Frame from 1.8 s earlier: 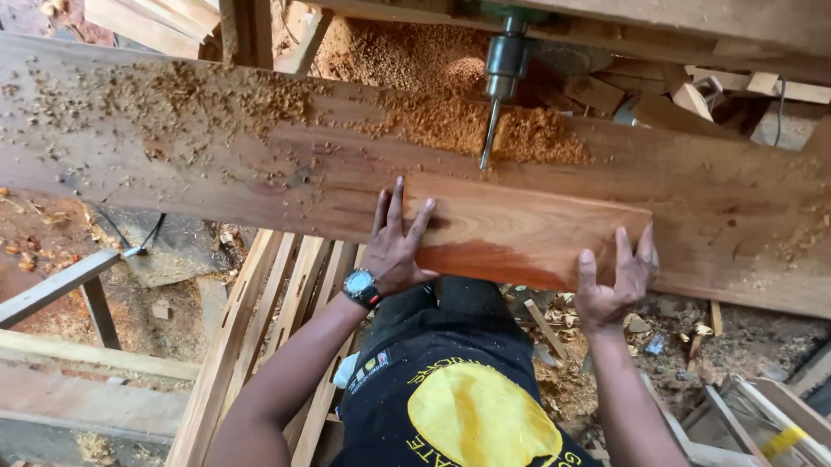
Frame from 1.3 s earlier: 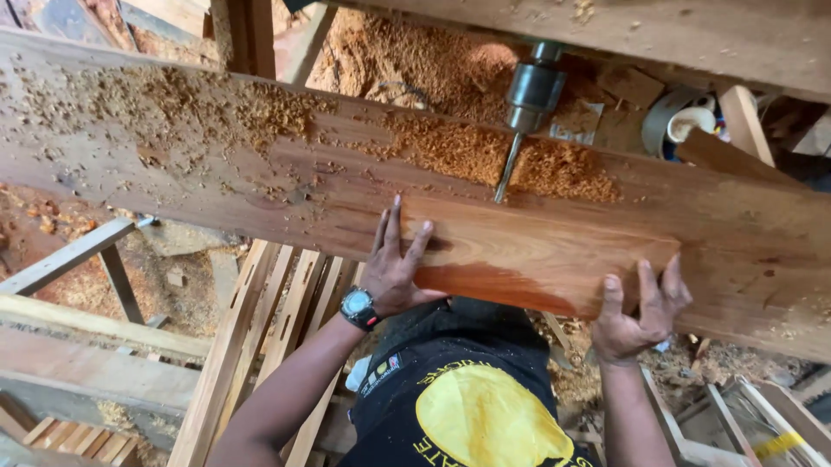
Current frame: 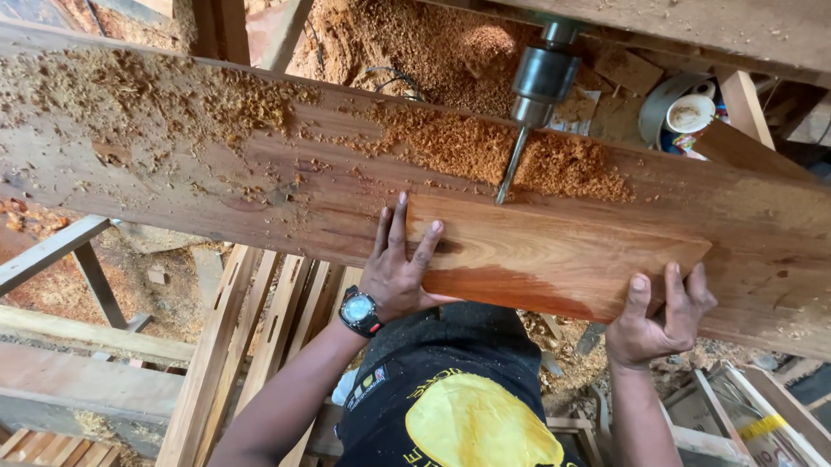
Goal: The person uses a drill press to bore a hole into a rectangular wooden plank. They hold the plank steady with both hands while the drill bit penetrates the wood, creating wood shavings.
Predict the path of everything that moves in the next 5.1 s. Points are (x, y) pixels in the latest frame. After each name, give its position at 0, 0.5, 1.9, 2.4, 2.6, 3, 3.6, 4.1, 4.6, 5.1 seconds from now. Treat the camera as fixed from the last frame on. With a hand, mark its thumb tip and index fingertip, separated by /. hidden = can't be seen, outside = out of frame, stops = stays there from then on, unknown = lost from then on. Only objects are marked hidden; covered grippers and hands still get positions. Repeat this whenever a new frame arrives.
short reddish-brown wooden plank: (548, 259) (552, 253) (549, 248) (552, 245) (553, 244) (555, 241) (558, 238) (551, 253) (543, 264) (547, 248)
left hand: (469, 307)/(439, 226) (469, 301)/(443, 220) (469, 298)/(443, 215) (468, 297)/(446, 214) (469, 297)/(447, 211) (471, 297)/(448, 208) (473, 288)/(448, 203) (465, 300)/(435, 221) (444, 312)/(460, 230) (469, 308)/(474, 216)
right hand: (642, 279)/(673, 267) (644, 271)/(673, 257) (645, 265)/(672, 253) (648, 263)/(679, 250) (650, 261)/(681, 250) (652, 259)/(682, 247) (658, 254)/(686, 245) (638, 278)/(678, 262) (539, 328)/(600, 246) (544, 312)/(600, 231)

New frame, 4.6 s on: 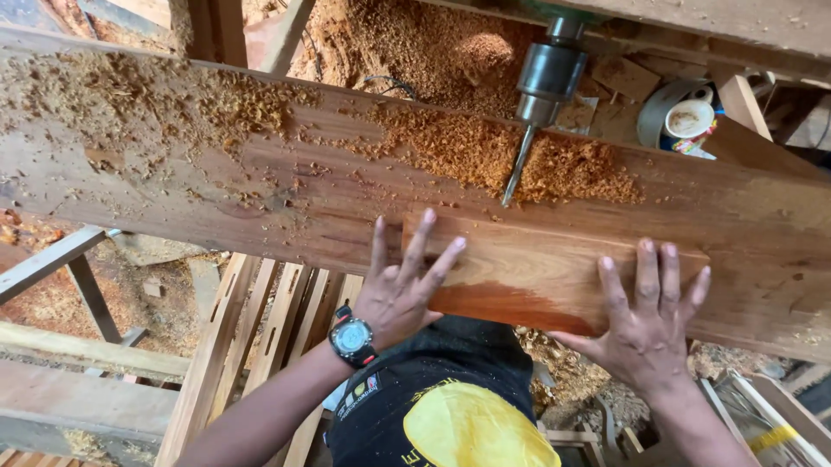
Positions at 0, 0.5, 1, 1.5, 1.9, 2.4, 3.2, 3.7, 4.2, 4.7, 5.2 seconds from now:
short reddish-brown wooden plank: (547, 276) (550, 260) (550, 258) (550, 254) (548, 252) (550, 248) (551, 246) (537, 258) (537, 254) stops
left hand: (444, 327)/(461, 242) (470, 322)/(475, 227) (477, 316)/(475, 226) (471, 314)/(476, 224) (465, 311)/(478, 221) (465, 309)/(480, 215) (462, 307)/(482, 212) (461, 318)/(467, 227) (457, 312)/(466, 225) stops
right hand: (544, 343)/(607, 258) (549, 326)/(606, 242) (522, 322)/(588, 237) (520, 317)/(589, 235) (520, 317)/(587, 234) (520, 314)/(589, 229) (520, 310)/(592, 225) (507, 323)/(575, 243) (508, 315)/(575, 238) stops

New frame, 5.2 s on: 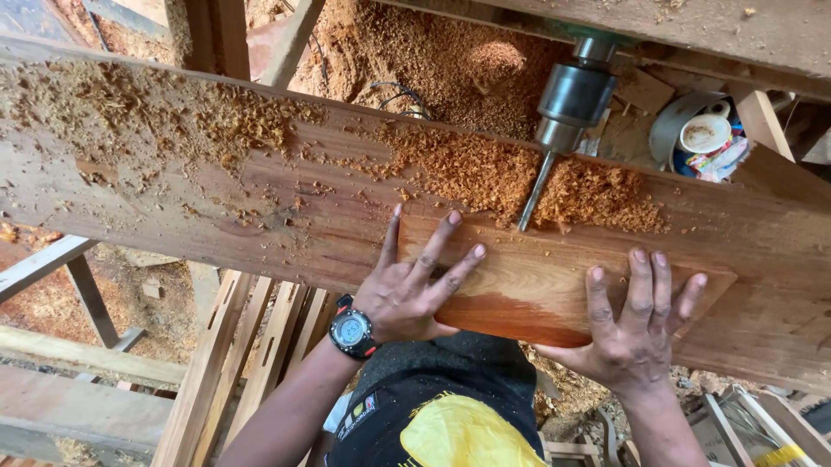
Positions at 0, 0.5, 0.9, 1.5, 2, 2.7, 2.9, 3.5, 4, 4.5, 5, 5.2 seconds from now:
right hand: (521, 352)/(595, 270) (524, 348)/(598, 267) (525, 345)/(601, 261) (523, 339)/(602, 255) (526, 354)/(596, 279) (528, 348)/(602, 271) (531, 345)/(606, 258) (524, 345)/(602, 264) (528, 339)/(607, 258) (528, 342)/(608, 259) (527, 356)/(604, 278) (531, 352)/(611, 271)

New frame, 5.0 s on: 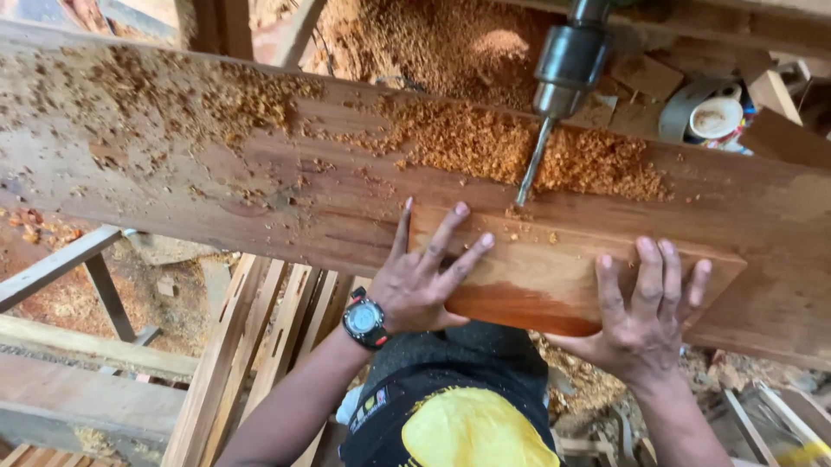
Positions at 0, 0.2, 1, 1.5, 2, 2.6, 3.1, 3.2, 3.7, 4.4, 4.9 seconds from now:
short reddish-brown wooden plank: (565, 274) (571, 267) (575, 262) (571, 252) (577, 249) (549, 285) (556, 260) (557, 261) (557, 260) (559, 257) (565, 254)
left hand: (473, 329)/(489, 239) (479, 323)/(493, 231) (483, 326)/(497, 229) (477, 316)/(493, 214) (477, 310)/(498, 212) (463, 331)/(470, 255) (468, 321)/(478, 227) (475, 322)/(479, 228) (477, 320)/(480, 227) (479, 319)/(484, 225) (476, 310)/(494, 221)
right hand: (531, 337)/(606, 254) (535, 332)/(613, 246) (536, 322)/(621, 245) (536, 317)/(612, 229) (540, 316)/(616, 225) (526, 343)/(581, 265) (530, 322)/(602, 238) (528, 326)/(603, 238) (531, 321)/(603, 247) (528, 321)/(605, 246) (530, 316)/(604, 232)

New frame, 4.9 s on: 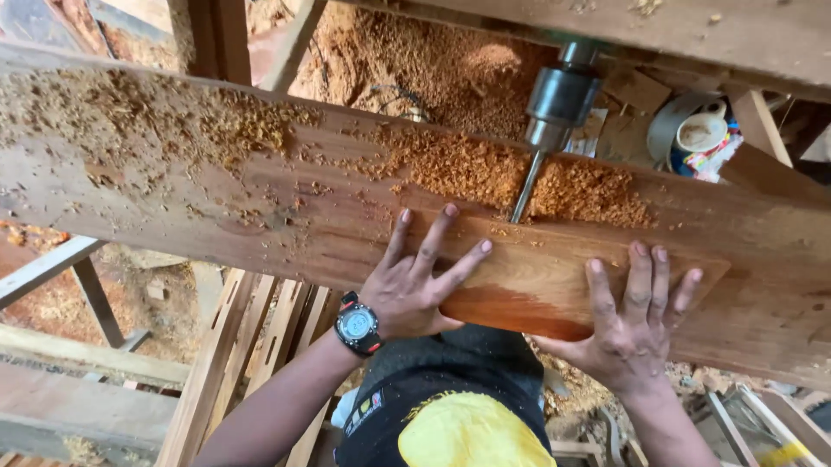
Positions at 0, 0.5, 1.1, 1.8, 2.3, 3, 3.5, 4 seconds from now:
left hand: (471, 330)/(489, 247) (471, 337)/(485, 253) (463, 332)/(471, 253) (462, 330)/(473, 251) (470, 338)/(474, 245) (465, 327)/(476, 240) (474, 330)/(475, 242) (457, 335)/(475, 256)
right hand: (522, 337)/(593, 261) (518, 341)/(590, 271) (507, 340)/(588, 282) (508, 336)/(589, 281) (510, 335)/(591, 276) (518, 332)/(596, 267) (507, 336)/(581, 257) (508, 343)/(578, 271)

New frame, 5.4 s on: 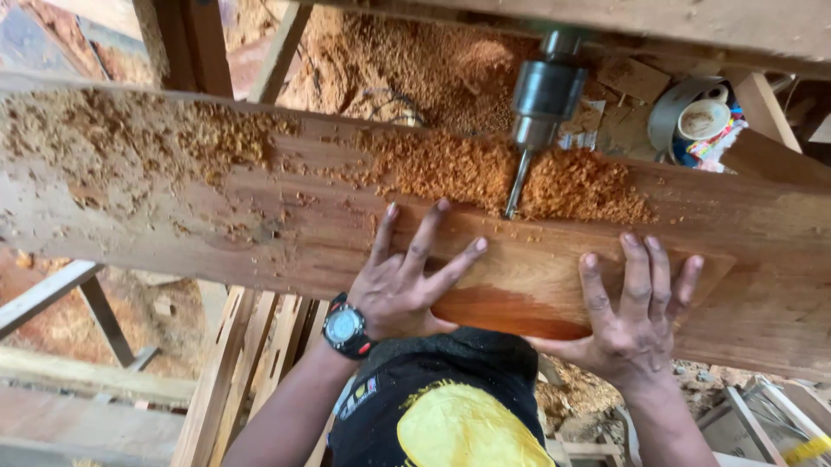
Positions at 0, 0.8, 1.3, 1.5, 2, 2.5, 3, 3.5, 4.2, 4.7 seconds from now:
short reddish-brown wooden plank: (551, 274) (543, 290) (546, 280) (547, 278) (553, 275) (543, 281) (551, 272) (540, 291) (547, 272) (540, 289)
left hand: (479, 345)/(483, 243) (466, 342)/(471, 263) (474, 338)/(476, 252) (470, 337)/(476, 250) (471, 338)/(481, 244) (479, 343)/(473, 257) (476, 337)/(482, 248) (465, 346)/(472, 272) (474, 338)/(473, 249) (478, 357)/(471, 267)
right hand: (514, 340)/(589, 255) (510, 351)/(577, 273) (510, 344)/(582, 262) (511, 346)/(585, 259) (513, 340)/(593, 255) (511, 347)/(580, 262) (514, 340)/(589, 252) (508, 358)/(574, 274) (513, 340)/(582, 247) (511, 352)/(578, 268)

